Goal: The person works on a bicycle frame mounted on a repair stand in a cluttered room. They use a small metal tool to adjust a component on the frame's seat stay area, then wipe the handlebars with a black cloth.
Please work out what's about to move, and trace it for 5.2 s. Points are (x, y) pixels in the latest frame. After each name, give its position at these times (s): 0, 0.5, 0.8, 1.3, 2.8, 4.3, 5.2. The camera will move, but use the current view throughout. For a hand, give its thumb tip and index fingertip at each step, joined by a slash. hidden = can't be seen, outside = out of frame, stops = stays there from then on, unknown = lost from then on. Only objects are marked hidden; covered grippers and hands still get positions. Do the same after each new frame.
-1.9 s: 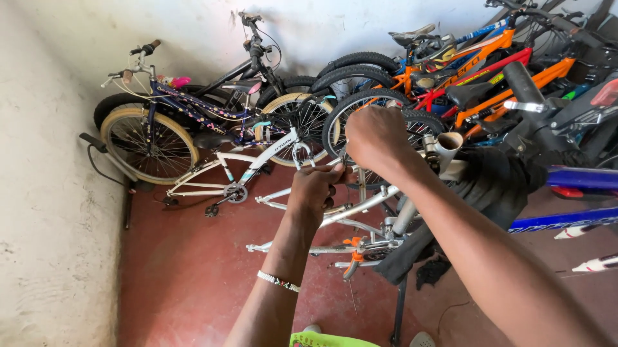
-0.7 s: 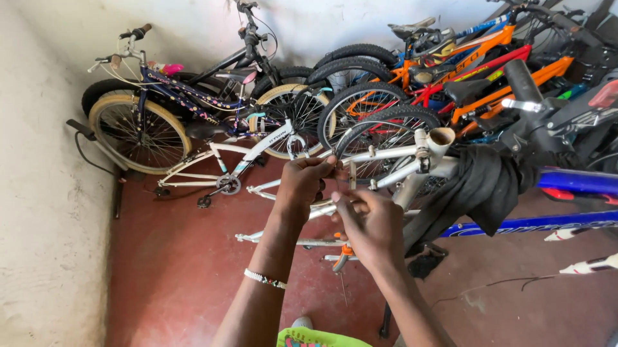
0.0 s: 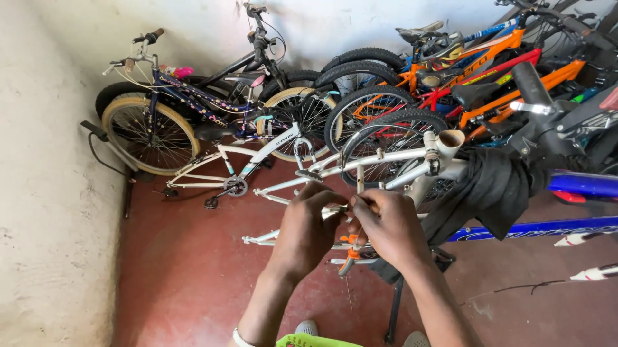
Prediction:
metal hex key: (343, 205) (347, 203) (344, 205) hidden (370, 198) (365, 201) (374, 198)
bicycle brake arm with pad: hidden hidden (332, 207) (331, 207) (315, 214) (318, 209) (321, 212)
left hand: (343, 217)/(347, 203) (347, 210)/(346, 202) (351, 211)/(345, 196) (324, 195)/(327, 180) (339, 207)/(334, 203) (346, 209)/(337, 198) (346, 214)/(333, 205)
right hand: (355, 203)/(348, 211) (356, 201)/(356, 211) (356, 202)/(360, 208) (345, 236)/(339, 228) (411, 186)/(384, 172) (390, 186)/(370, 176) (406, 189)/(386, 185)

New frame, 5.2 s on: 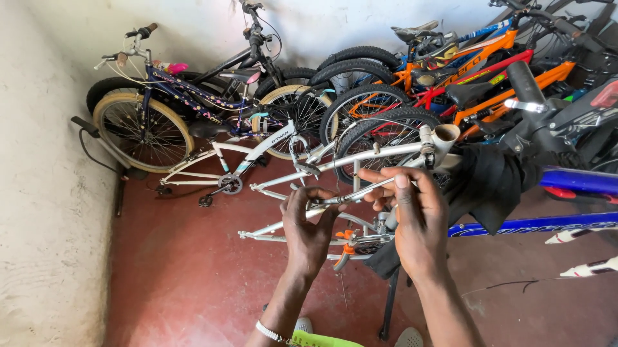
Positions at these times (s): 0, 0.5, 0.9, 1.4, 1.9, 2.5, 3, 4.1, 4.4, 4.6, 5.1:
metal hex key: (372, 187) (375, 192) (379, 191) (384, 204) (382, 223) (375, 222) (364, 217) (352, 210) (349, 208) stops
small metal bolt: (341, 199) (342, 199) (346, 198) (358, 200) (356, 218) (349, 216) (338, 210) (338, 192) stops
bicycle brake arm with pad: (319, 202) (323, 201) (326, 201) (302, 189) stops
left hand: (344, 204)/(331, 195) (348, 201)/(341, 191) (353, 198)/(342, 191) (362, 212)/(353, 194) (359, 231)/(354, 211) (345, 225)/(352, 210) (332, 220)/(339, 204) (325, 192)/(347, 186) (326, 189)/(342, 185) stops
right hand: (403, 178)/(383, 174) (426, 173)/(393, 179) (431, 161)/(400, 182) (438, 194)/(435, 201) (435, 212)/(423, 222) (443, 221)/(421, 233) (426, 220)/(401, 229) (371, 223)/(358, 235) (365, 221)/(348, 231) (359, 220)/(342, 230) (360, 235)/(353, 207)

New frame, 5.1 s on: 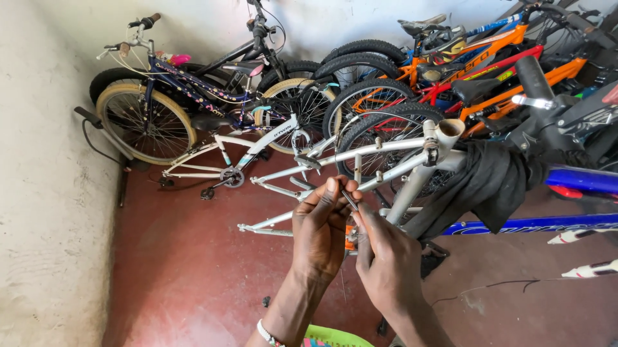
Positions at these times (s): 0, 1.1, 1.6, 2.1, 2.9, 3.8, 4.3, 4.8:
metal hex key: (351, 201) (358, 204) (361, 204) (363, 206) (359, 206) hidden hidden hidden
small metal bolt: (340, 185) (347, 189) (352, 190) (352, 192) (350, 195) (365, 206) hidden hidden
left hand: (331, 184)/(346, 181) (337, 189)/(356, 185) (340, 189)/(360, 184) (343, 196)/(359, 182) (340, 196)/(352, 187) (364, 213)/(381, 199) (359, 218)/(356, 193) (342, 213)/(333, 120)
right hand: (364, 231)/(358, 202) (374, 215)/(357, 219) (366, 220)/(358, 210) (382, 217)/(367, 226) (367, 223)/(366, 205) (374, 214)/(365, 235) (368, 209)/(357, 222) (362, 170)/(357, 168)

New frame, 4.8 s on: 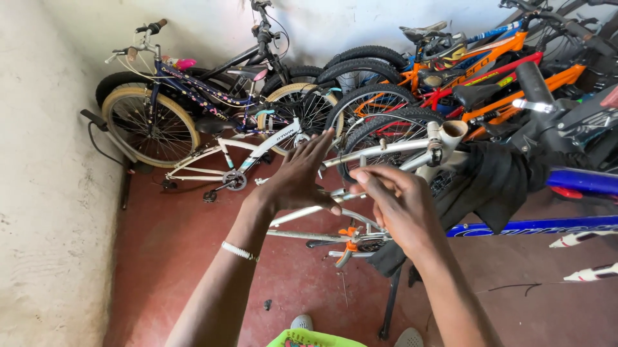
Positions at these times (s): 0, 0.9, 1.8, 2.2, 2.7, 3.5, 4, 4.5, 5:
left hand: (341, 217)/(330, 126) (342, 217)/(335, 141) (338, 208)/(333, 161) (339, 208)/(340, 166) (340, 208)/(341, 169) stops
right hand: (360, 175)/(355, 173) (350, 187)/(346, 183) (358, 174)/(348, 171) (354, 180)/(348, 186) (356, 188)/(351, 196) (353, 187)/(353, 204) (351, 185)/(349, 197) (354, 184)/(351, 203) (353, 191)/(347, 189)

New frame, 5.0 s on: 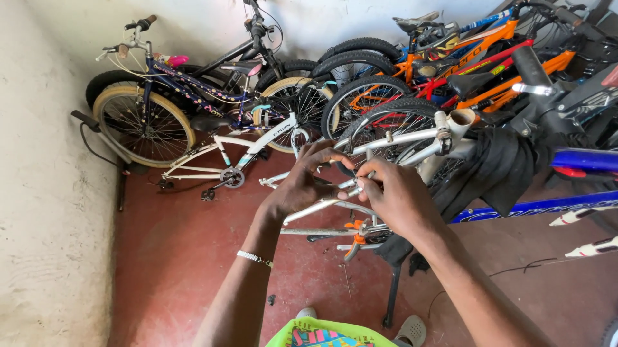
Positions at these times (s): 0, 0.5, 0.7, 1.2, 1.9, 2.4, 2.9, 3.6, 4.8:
right hand: (366, 183)/(359, 181) (370, 185)/(361, 181) (368, 183)/(360, 179) (367, 187)/(362, 183) (371, 191)/(363, 175) (364, 183)/(357, 171) (370, 187)/(359, 175) (366, 182)/(368, 182) (357, 181)/(366, 200)

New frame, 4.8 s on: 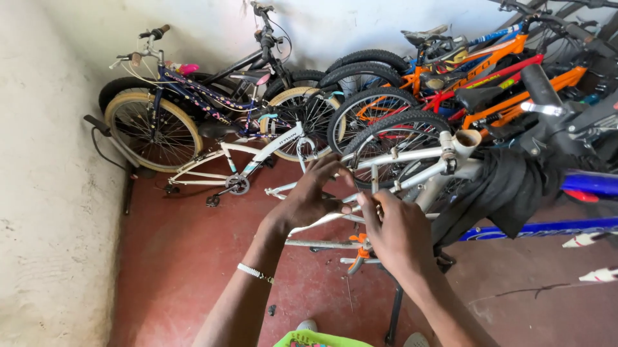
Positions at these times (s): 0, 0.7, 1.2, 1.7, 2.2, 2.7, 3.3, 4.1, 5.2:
metal hex key: hidden (394, 220) (394, 202) (386, 185) stops
right hand: (364, 195)/(372, 214) (394, 228)/(380, 219) (402, 218)/(394, 213) (403, 194)/(398, 180) (414, 180)/(401, 176) (412, 171)/(399, 167) (410, 167)/(390, 177) (415, 158)/(401, 172) (414, 167)/(405, 157)

